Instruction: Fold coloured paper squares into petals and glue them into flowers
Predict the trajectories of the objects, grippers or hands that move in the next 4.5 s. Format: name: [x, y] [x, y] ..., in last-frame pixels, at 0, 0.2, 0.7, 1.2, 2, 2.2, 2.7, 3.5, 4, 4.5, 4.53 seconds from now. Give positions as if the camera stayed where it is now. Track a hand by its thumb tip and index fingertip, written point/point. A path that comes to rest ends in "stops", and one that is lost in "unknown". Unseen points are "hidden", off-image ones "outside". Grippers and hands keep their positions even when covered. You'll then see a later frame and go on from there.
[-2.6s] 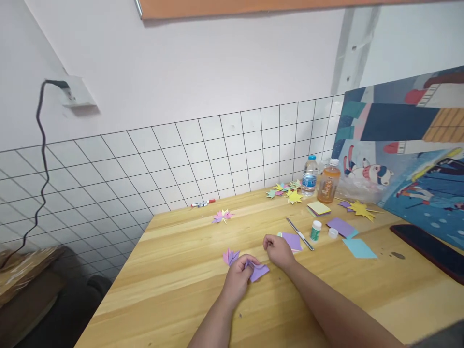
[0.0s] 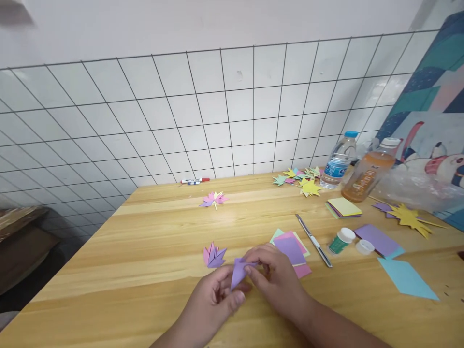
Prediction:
purple paper square: [239, 272] [240, 266] [237, 269] [238, 268] [239, 259] [237, 258] [233, 261] [234, 266] [239, 270] [236, 264] [236, 263]
left hand: [242, 286]/[248, 274] [236, 272]/[240, 274] [238, 274]/[240, 284] [236, 273]/[236, 288] [233, 270]/[236, 283] [231, 265]/[234, 276] [217, 253]/[229, 254] [232, 272]/[235, 260] [233, 274]/[234, 261] stops
right hand: [246, 267]/[244, 266] [244, 270]/[241, 258] [243, 270]/[243, 277] [238, 280]/[239, 279] [251, 257]/[257, 265] [250, 261]/[254, 268] [253, 261]/[248, 269] [259, 265]/[239, 260] [250, 279]/[236, 275] [245, 277]/[241, 277] [245, 275]/[243, 276]

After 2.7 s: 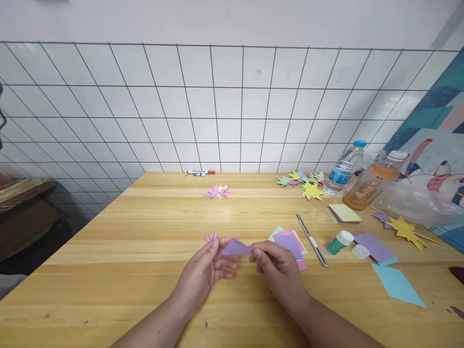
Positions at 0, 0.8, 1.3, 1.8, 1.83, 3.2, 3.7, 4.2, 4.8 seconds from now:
purple paper square: [236, 248] [236, 253] [240, 258] [238, 252] [238, 251] [246, 252] [244, 251] stops
left hand: [221, 240]/[231, 242] [234, 258]/[238, 248] [235, 260]/[236, 250] [234, 257]/[233, 248] [235, 258]/[234, 249] [244, 267]/[245, 266] [244, 266]/[244, 274] [241, 264]/[242, 274] [245, 268]/[245, 270]
right hand: [255, 250]/[249, 258] [261, 255]/[242, 248] [250, 267]/[237, 262] [245, 264]/[242, 264] [246, 263]/[244, 263] [250, 254]/[253, 258] [250, 254]/[253, 258] [250, 252]/[255, 257] [248, 257]/[252, 261]

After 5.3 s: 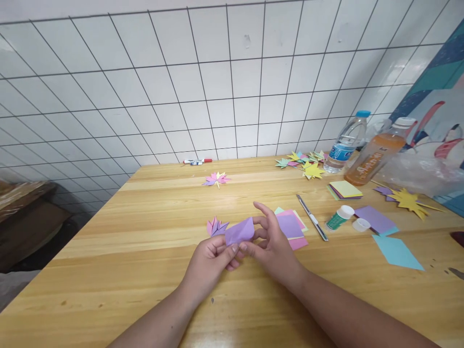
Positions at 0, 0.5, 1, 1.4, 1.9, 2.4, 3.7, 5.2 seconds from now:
purple paper square: [239, 232] [240, 234] [241, 231] [248, 235] [246, 237] [246, 248] [244, 248] [241, 256]
left hand: [243, 245]/[241, 250] [242, 246]/[241, 252] [237, 241]/[236, 248] [235, 239]/[233, 243] [239, 242]/[240, 244] [237, 242]/[239, 244] [239, 244]/[240, 250] [240, 245]/[235, 242]
right hand: [241, 244]/[248, 213] [241, 241]/[245, 245] [248, 236]/[251, 228] [248, 238]/[249, 213] [245, 240]/[245, 224] [251, 242]/[241, 246] [245, 239]/[243, 245] [244, 246]/[242, 244]

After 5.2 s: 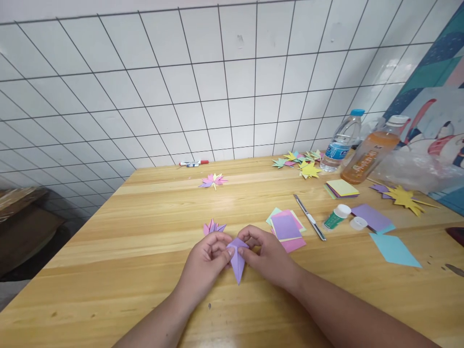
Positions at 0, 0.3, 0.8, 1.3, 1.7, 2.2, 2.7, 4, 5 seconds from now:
purple paper square: [238, 259] [238, 259] [239, 259] [240, 257] [243, 252] [243, 255] [244, 255] [234, 238] [235, 241]
left hand: [237, 248]/[232, 245] [235, 248]/[233, 244] [237, 248]/[233, 245] [231, 239]/[234, 246] [237, 244]/[235, 255] [237, 246]/[237, 253] [237, 250]/[237, 255] [230, 238]/[229, 243] [232, 241]/[235, 244]
right hand: [241, 249]/[239, 246] [241, 247]/[244, 244] [241, 248]/[241, 244] [242, 245]/[240, 248] [246, 236]/[241, 231] [240, 243]/[242, 249] [241, 241]/[245, 248] [246, 237]/[239, 229] [248, 243]/[238, 240]

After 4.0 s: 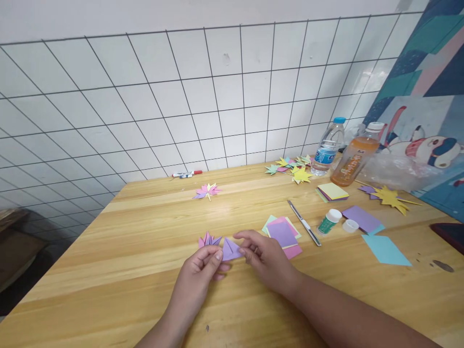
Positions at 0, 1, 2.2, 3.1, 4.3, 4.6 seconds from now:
purple paper square: [231, 250] [232, 254] [239, 266] [231, 265] stops
left hand: [227, 252]/[226, 256] [229, 254]/[233, 257] [235, 267]/[235, 274] [227, 264]/[226, 243] [232, 261]/[232, 259] [228, 253]/[226, 262]
right hand: [243, 249]/[235, 241] [245, 255]/[235, 253] [240, 258]/[233, 239] [240, 260]/[238, 256] [241, 253]/[243, 260] [243, 252]/[237, 259]

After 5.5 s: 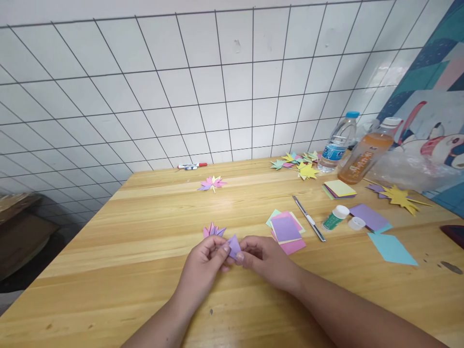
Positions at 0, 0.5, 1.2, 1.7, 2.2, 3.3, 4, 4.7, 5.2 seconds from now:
purple paper square: [233, 247] [232, 246] [241, 257] [236, 257] [240, 259] [237, 243] [239, 244] [233, 242] [235, 239]
left hand: [234, 245]/[231, 250] [231, 244]/[230, 246] [241, 255]/[241, 256] [234, 248]/[236, 252] [239, 252]/[238, 258] [235, 247]/[234, 253] [238, 252]/[237, 257] [232, 248]/[231, 256] [237, 251]/[239, 259]
right hand: [236, 257]/[236, 260] [238, 255]/[241, 262] [243, 252]/[239, 251] [244, 253]/[236, 255] [240, 250]/[243, 256] [237, 254]/[238, 248] [240, 246]/[247, 254] [245, 257]/[232, 260] [238, 251]/[241, 250]

